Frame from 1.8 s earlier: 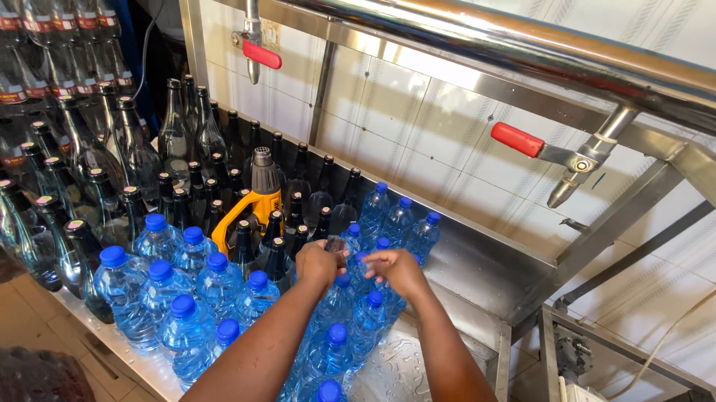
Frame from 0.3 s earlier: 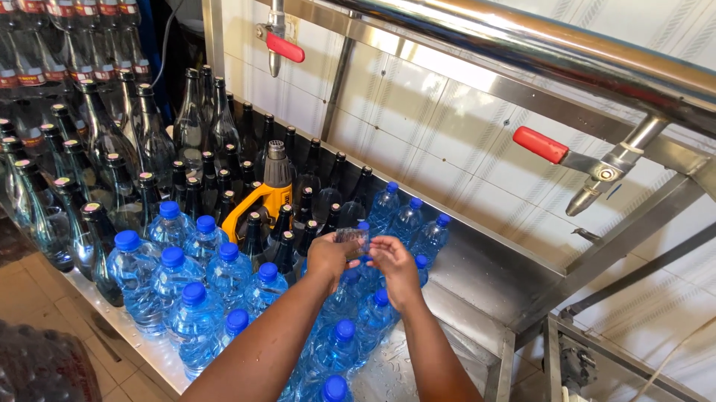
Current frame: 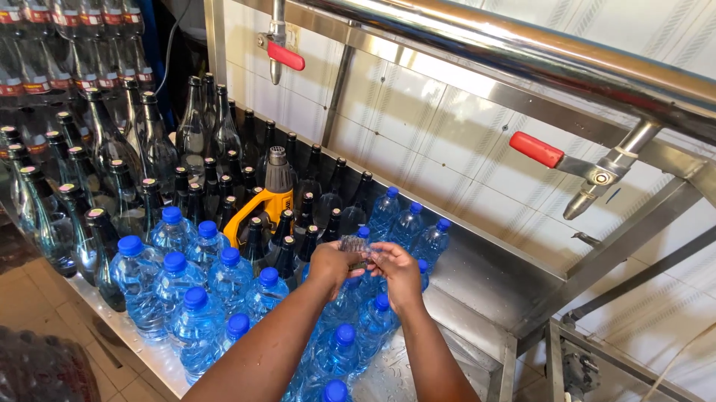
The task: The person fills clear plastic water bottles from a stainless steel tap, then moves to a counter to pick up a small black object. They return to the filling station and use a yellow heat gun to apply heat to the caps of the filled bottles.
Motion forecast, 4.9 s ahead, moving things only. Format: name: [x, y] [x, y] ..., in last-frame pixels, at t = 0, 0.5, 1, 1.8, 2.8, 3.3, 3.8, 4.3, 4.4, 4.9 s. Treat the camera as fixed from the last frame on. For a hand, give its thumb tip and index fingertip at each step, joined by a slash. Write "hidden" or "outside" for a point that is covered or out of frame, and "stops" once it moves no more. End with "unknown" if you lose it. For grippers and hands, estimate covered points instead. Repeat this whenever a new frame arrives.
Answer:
stack of clear plastic cap seals: [354, 246] [347, 247] [345, 238] [351, 247] [352, 244] [359, 251] [347, 247] [356, 247] [364, 254] [369, 260]
left hand: [369, 258]/[363, 251] [360, 252]/[353, 249] [352, 238]/[348, 238] [355, 252]/[354, 252] [367, 247]/[362, 245] [374, 259]/[370, 256] [360, 244]/[357, 244] [369, 248]/[366, 247] [374, 254]/[371, 251] [383, 270]/[377, 269]
right hand: [373, 254]/[373, 248] [381, 261]/[377, 254] [361, 271]/[361, 253] [372, 262]/[366, 248] [381, 248]/[388, 233] [383, 259]/[385, 255] [428, 266]/[426, 261] [425, 273]/[419, 258] [410, 267]/[410, 258] [392, 273]/[392, 269]

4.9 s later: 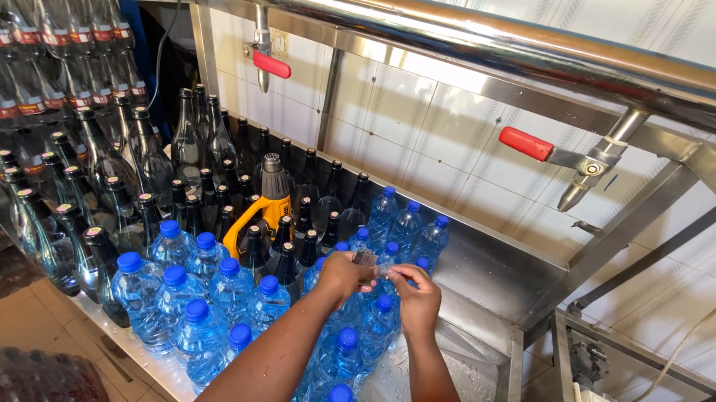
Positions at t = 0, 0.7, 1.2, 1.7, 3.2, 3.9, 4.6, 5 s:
stack of clear plastic cap seals: [366, 261] [358, 256] [370, 264] [372, 272] [319, 250] [262, 289] [301, 285] [300, 295]
left hand: [380, 271]/[375, 270] [367, 249]/[368, 255] [384, 269]/[381, 264] [379, 284]/[374, 277] [334, 253]/[333, 246] [273, 302]/[286, 296] [307, 286]/[320, 287] [311, 303]/[318, 298]
right hand: [390, 273]/[390, 269] [401, 269]/[402, 263] [386, 279]/[387, 273] [394, 287]/[391, 278] [351, 267]/[354, 254] [279, 314]/[281, 306] [332, 331]/[344, 311] [314, 307]/[316, 306]

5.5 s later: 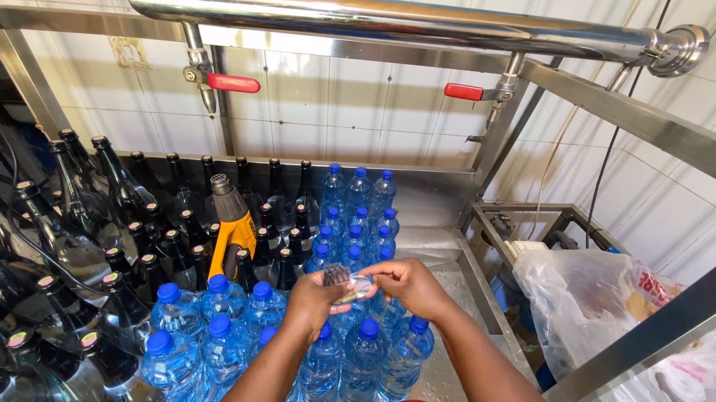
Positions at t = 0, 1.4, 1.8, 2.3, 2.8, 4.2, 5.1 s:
stack of clear plastic cap seals: [338, 279] [339, 287] [351, 300] [348, 288] [381, 291] [301, 280] [268, 286]
left hand: [352, 283]/[350, 277] [357, 295]/[356, 287] [366, 306]/[367, 301] [362, 292]/[361, 285] [397, 295]/[397, 288] [317, 285]/[317, 278] [285, 297]/[288, 295]
right hand: [372, 278]/[359, 276] [367, 288]/[360, 288] [394, 313]/[382, 300] [415, 314]/[420, 303] [403, 302]/[405, 289] [363, 348]/[350, 311] [284, 310]/[273, 307]

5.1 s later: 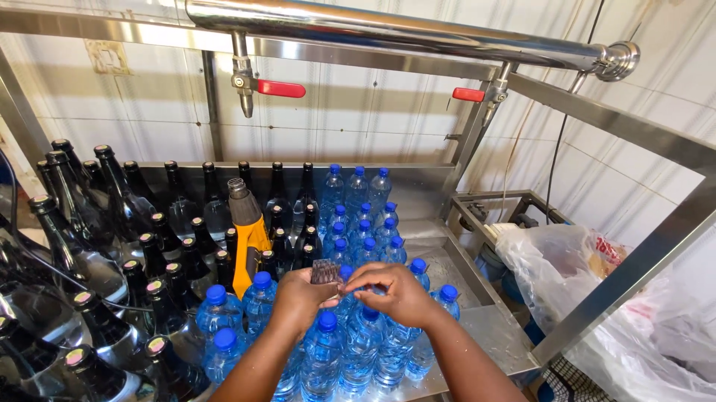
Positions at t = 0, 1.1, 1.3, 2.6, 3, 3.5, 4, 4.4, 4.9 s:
stack of clear plastic cap seals: [326, 276] [288, 267] [288, 268] [267, 276] [260, 278] [264, 276] [301, 285] [328, 285] [326, 282]
left hand: [344, 284]/[344, 282] [294, 261]/[302, 260] [295, 262]/[303, 260] [283, 274]/[283, 269] [266, 271]/[274, 270] [271, 272]/[275, 268] [317, 285]/[317, 282] [346, 291]/[343, 286] [340, 280]/[339, 277]
right hand: [354, 292]/[343, 291] [343, 269]/[347, 267] [337, 285]/[333, 261] [315, 281]/[312, 280] [302, 279]/[300, 275] [294, 294]/[291, 269] [323, 285]/[325, 285] [358, 290]/[353, 289] [376, 310]/[374, 298]

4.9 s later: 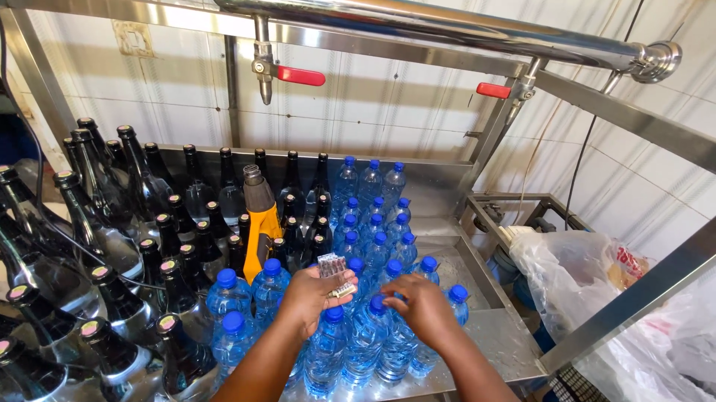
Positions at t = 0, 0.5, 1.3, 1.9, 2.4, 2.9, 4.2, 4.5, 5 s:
stack of clear plastic cap seals: [335, 272] [339, 280] [319, 291] [259, 292] [277, 311] [261, 308] [206, 279] [202, 279] [161, 270]
left hand: [349, 271]/[348, 269] [360, 282]/[354, 277] [336, 295]/[336, 291] [268, 284]/[277, 281] [293, 309]/[295, 306] [277, 310]/[279, 309] [215, 278]/[221, 271] [223, 280]/[224, 270] [177, 276]/[181, 265]
right hand: [382, 304]/[381, 292] [370, 314]/[369, 282] [350, 303]/[338, 305] [333, 312]/[331, 304] [308, 325]/[308, 299] [288, 313]/[281, 310] [237, 274]/[238, 254] [231, 272]/[230, 265] [238, 267]/[228, 263]

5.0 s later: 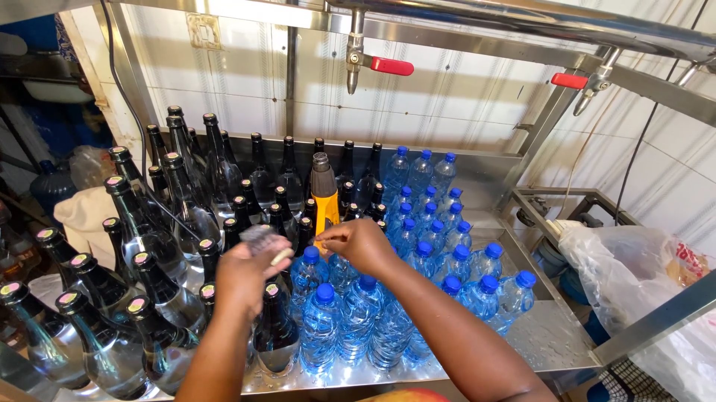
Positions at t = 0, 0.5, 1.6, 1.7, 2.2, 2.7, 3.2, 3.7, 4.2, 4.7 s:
stack of clear plastic cap seals: [264, 242] [253, 245] [276, 255] [282, 258] [322, 269] [286, 258] [308, 274] [305, 276] [282, 257] hidden
left hand: [279, 249]/[279, 239] [261, 239]/[270, 237] [283, 255]/[285, 247] [297, 260]/[297, 251] [337, 274]/[335, 266] [303, 258]/[301, 251] [327, 274]/[327, 273] [321, 273]/[324, 273] [297, 262]/[295, 256] [307, 272]/[322, 245]
right hand: [326, 244]/[316, 239] [310, 251]/[311, 249] [308, 265]/[299, 238] [312, 261]/[307, 243] [353, 274]/[345, 264] [364, 273]/[364, 265] [340, 287]/[341, 267] [337, 272]/[336, 270] [335, 289]/[330, 282] [350, 321]/[316, 301]

